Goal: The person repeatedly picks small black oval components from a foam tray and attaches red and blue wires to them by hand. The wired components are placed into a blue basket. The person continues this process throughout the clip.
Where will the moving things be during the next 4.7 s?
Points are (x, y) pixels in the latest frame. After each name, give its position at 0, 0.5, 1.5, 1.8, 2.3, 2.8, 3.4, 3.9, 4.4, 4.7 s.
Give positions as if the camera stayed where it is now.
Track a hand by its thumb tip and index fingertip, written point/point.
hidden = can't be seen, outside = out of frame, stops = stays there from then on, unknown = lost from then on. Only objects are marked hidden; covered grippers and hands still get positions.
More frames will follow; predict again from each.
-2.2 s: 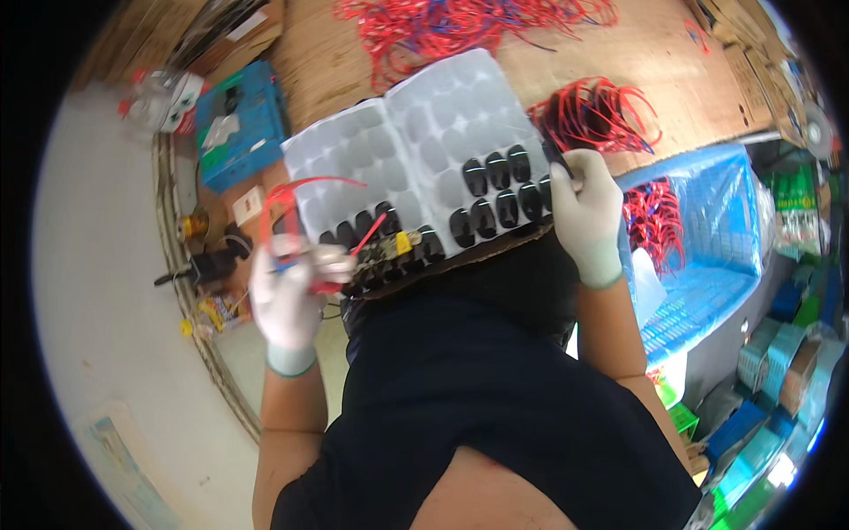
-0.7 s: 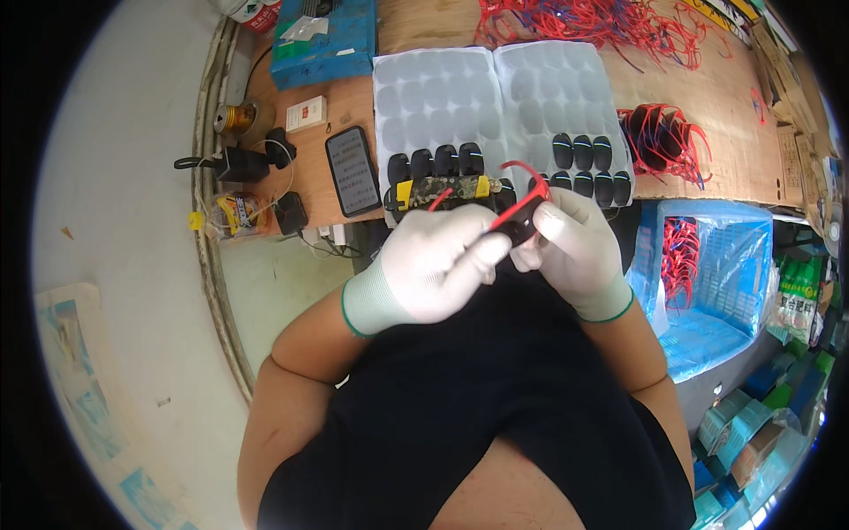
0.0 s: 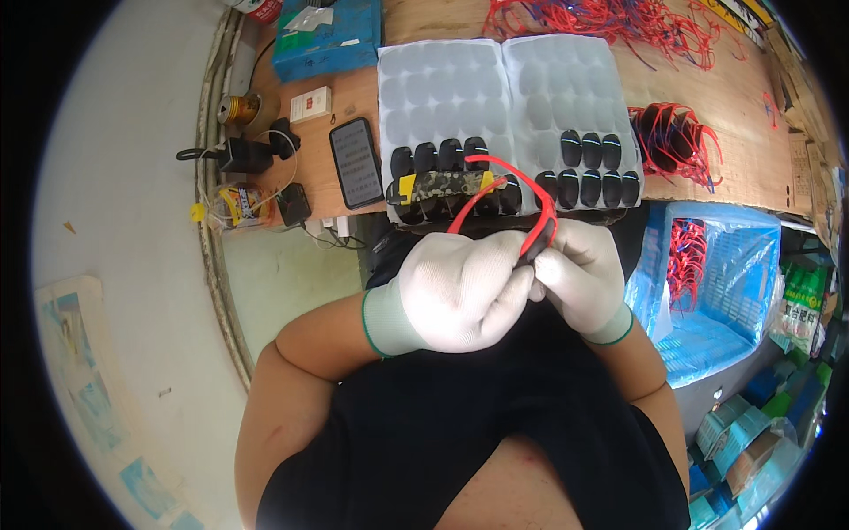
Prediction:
red and blue sunglasses frame: (523, 252) (507, 271) (541, 229) (545, 215) (550, 233) (568, 206) (612, 187) (696, 153) (695, 123) hidden
red and blue sunglasses frame: hidden hidden hidden hidden hidden hidden hidden hidden (404, 37) (525, 174)
dark oval lens: (537, 246) (528, 281) hidden hidden hidden hidden hidden hidden hidden hidden
dark oval lens: (401, 162) (401, 162) (504, 225) (513, 212) (529, 219) (544, 183) (567, 202) (698, 150) hidden hidden
left hand: (515, 264)/(533, 246) (496, 260)/(500, 232) (506, 198)/(526, 197) (500, 188)/(520, 200) (518, 191)/(525, 203) (540, 207)/(540, 209) (560, 176)/(567, 161) outside (420, 20)/(403, 19) (550, 218)/(546, 185)
right hand: (531, 257)/(535, 278) (535, 295)/(545, 274) (530, 257)/(517, 246) (544, 234)/(528, 245) (545, 244)/(538, 234) (548, 215)/(543, 208) (585, 211)/(587, 197) (699, 159)/(697, 161) (680, 139)/(682, 139) (612, 159)/(621, 143)

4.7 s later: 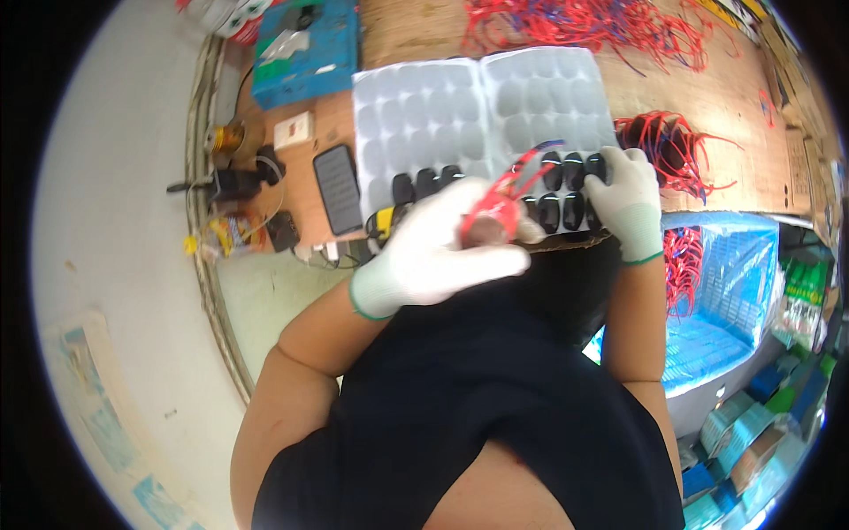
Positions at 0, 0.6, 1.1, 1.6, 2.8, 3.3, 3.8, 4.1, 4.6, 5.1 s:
red and blue sunglasses frame: (494, 216) (476, 266) (475, 291) (467, 284) (511, 219) (525, 262) (510, 245) (494, 256) (522, 231) (560, 280)
dark oval lens: (596, 167) (496, 264) (482, 298) (485, 283) (512, 268) hidden hidden hidden hidden hidden
dark oval lens: (403, 188) (403, 188) (403, 188) (403, 188) (405, 179) (491, 249) (493, 245) (477, 249) (492, 216) (523, 259)
left hand: (519, 261)/(517, 225) (479, 286)/(475, 253) (467, 316)/(475, 309) (473, 304)/(485, 279) (412, 186)/(381, 174) (472, 250)/(476, 229) (469, 231)/(477, 233) (458, 227)/(473, 234) (488, 243)/(495, 229) (527, 295)/(530, 271)
right hand: (597, 178)/(606, 160) (501, 266)/(516, 224) (513, 281)/(490, 287) (515, 293)/(499, 279) (521, 297)/(502, 267) (494, 280)/(491, 262) (507, 268)/(491, 267) (493, 274)/(497, 278) (509, 251)/(508, 247) (534, 292)/(545, 285)

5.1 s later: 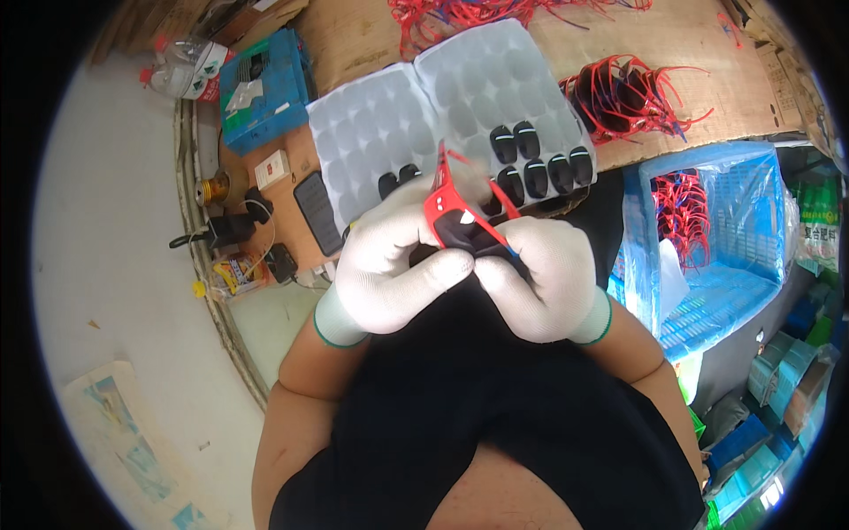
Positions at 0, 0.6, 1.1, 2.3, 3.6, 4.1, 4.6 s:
red and blue sunglasses frame: (504, 245) (679, 76) (663, 79) hidden hidden hidden hidden
red and blue sunglasses frame: hidden hidden outside (453, 242) (448, 250) (486, 195) (487, 213)
dark oval lens: (467, 233) (680, 72) hidden hidden hidden hidden hidden
dark oval lens: (527, 139) (527, 139) (527, 139) (476, 237) (458, 255) (491, 239) hidden
dark oval lens: (389, 185) (389, 185) (389, 185) (389, 185) (389, 185) (388, 185) (444, 212)
left hand: (466, 266)/(472, 243) (448, 4)/outside outside (452, 273)/(463, 264) (438, 285)/(441, 264) (398, 188)/(371, 183) (431, 206)/(435, 191)
right hand: (479, 263)/(490, 253) (674, 98)/(672, 104) (668, 92)/(672, 87) (485, 220)/(463, 238) (460, 262)/(477, 222) (488, 269)/(476, 172) (463, 243)/(459, 220)

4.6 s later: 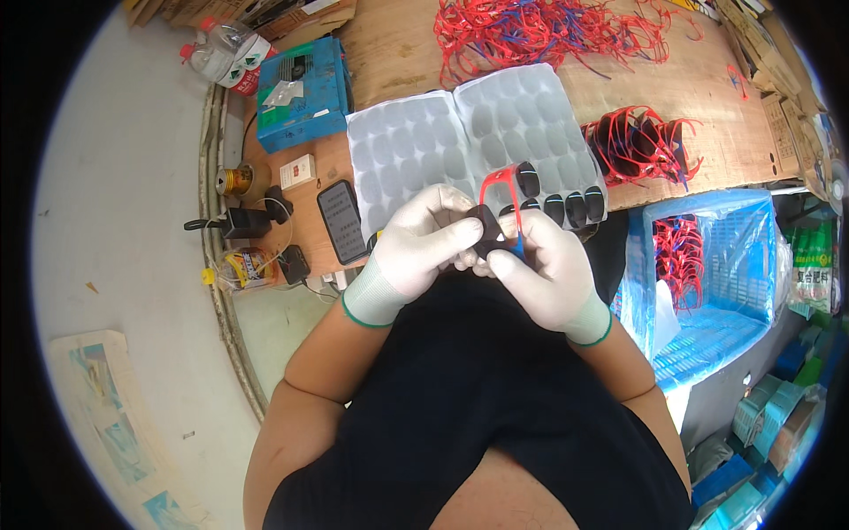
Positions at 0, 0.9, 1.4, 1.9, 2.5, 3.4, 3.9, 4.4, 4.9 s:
red and blue sunglasses frame: (515, 236) (529, 242) (523, 250) (524, 227) (537, 230) (673, 124) hidden hidden hidden
red and blue sunglasses frame: hidden hidden hidden hidden hidden (400, 64) (361, 196) (464, 259) (453, 268)
dark oval lens: (484, 228) (505, 245) (502, 246) (499, 215) (513, 210) (671, 123) hidden hidden hidden
dark oval lens: (528, 179) (528, 179) (528, 179) (528, 179) (528, 179) (528, 179) (521, 177) (526, 243) (463, 265)
left hand: (472, 222)/(474, 210) (478, 234)/(498, 236) (484, 226)/(488, 228) (488, 241)/(496, 235) (521, 229)/(526, 213) (394, 39)/(391, 40) (370, 205)/(359, 145) (476, 266)/(475, 229) (455, 287)/(457, 280)
right hand: (496, 258)/(493, 237) (525, 275)/(496, 272) (513, 265)/(504, 263) (504, 246)/(501, 240) (530, 240)/(533, 231) (671, 146)/(673, 138) (523, 183)/(532, 170) (531, 251)/(535, 212) (479, 248)/(468, 257)

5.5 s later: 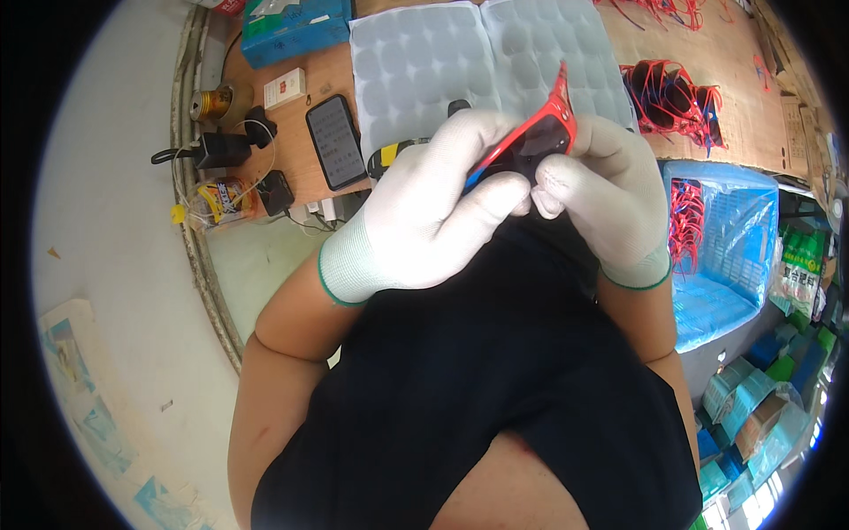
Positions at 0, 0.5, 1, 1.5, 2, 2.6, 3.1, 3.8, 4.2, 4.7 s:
red and blue sunglasses frame: (484, 168) (523, 168) (467, 173) (583, 178) (723, 215) (592, 196) (582, 191) (586, 208) (593, 161) (592, 174)
dark oval lens: (533, 147) (541, 171) (499, 163) (607, 215) (702, 231) hidden hidden hidden hidden hidden
dark oval lens: (459, 107) (459, 107) (459, 107) (465, 119) (446, 101) (561, 191) (555, 196) (571, 206) (570, 147) (560, 161)
left hand: (516, 171)/(526, 152) (513, 189)/(527, 150) (490, 186)/(499, 155) (475, 103)/(446, 98) (460, 89)/(440, 83) (552, 163)/(570, 173) (557, 176)/(562, 180) (571, 188)/(567, 183) (566, 173)/(563, 174) (558, 174)/(562, 166)
right hand: (541, 166)/(535, 175) (554, 202)/(507, 186) (657, 218)/(675, 210) (620, 245)/(612, 220) (689, 230)/(722, 188) (583, 225)/(566, 221) (584, 218)/(566, 225) (573, 227)/(561, 208) (573, 180)/(570, 171) (592, 184)/(596, 171)

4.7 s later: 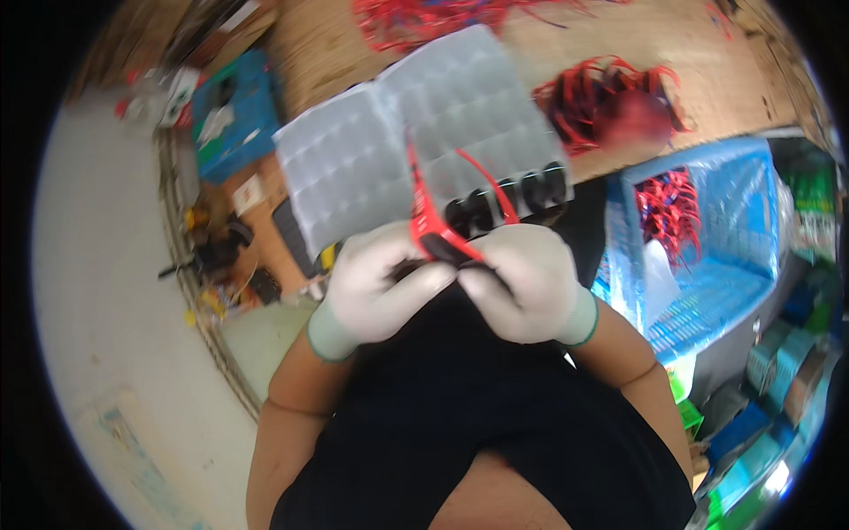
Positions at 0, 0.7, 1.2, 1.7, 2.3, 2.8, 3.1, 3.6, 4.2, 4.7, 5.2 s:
red and blue sunglasses frame: (474, 257) (664, 102) hidden hidden hidden hidden hidden hidden hidden hidden hidden
red and blue sunglasses frame: hidden hidden hidden hidden (241, 55) (289, 281) (270, 315) (307, 278) (362, 281) (390, 281) (385, 293)
dark oval lens: (446, 249) (665, 89) hidden hidden hidden hidden hidden hidden hidden hidden hidden
dark oval lens: (459, 217) (459, 217) (459, 217) (459, 217) (459, 217) (459, 217) (459, 217) (459, 217) (439, 232) (415, 269) (415, 279)
camouflage and yellow utility knife: (330, 254) (330, 254) (330, 254) (330, 254) (330, 254) (347, 254) (321, 242) (308, 264) stops
tangled pile of red and blue frames: (431, 17) (431, 17) outside (374, 16) (378, 34) stops
left hand: (441, 266)/(447, 254) (375, 93)/(375, 95) outside/(373, 7) (303, 47)/(290, 53) (226, 40)/(229, 50) (256, 293)/(243, 274) (237, 300)/(210, 299) (301, 280)/(288, 221) (377, 289)/(375, 269) (396, 295)/(398, 285) (395, 298)/(400, 294)
right hand: (470, 272)/(470, 260) (675, 106)/(675, 92) outside (426, 5)/outside (526, 128)/(524, 103) (403, 241)/(392, 222) (400, 199)/(392, 172) (473, 230)/(477, 210) (445, 244)/(423, 221) (434, 281)/(431, 271) (370, 523)/(369, 520)

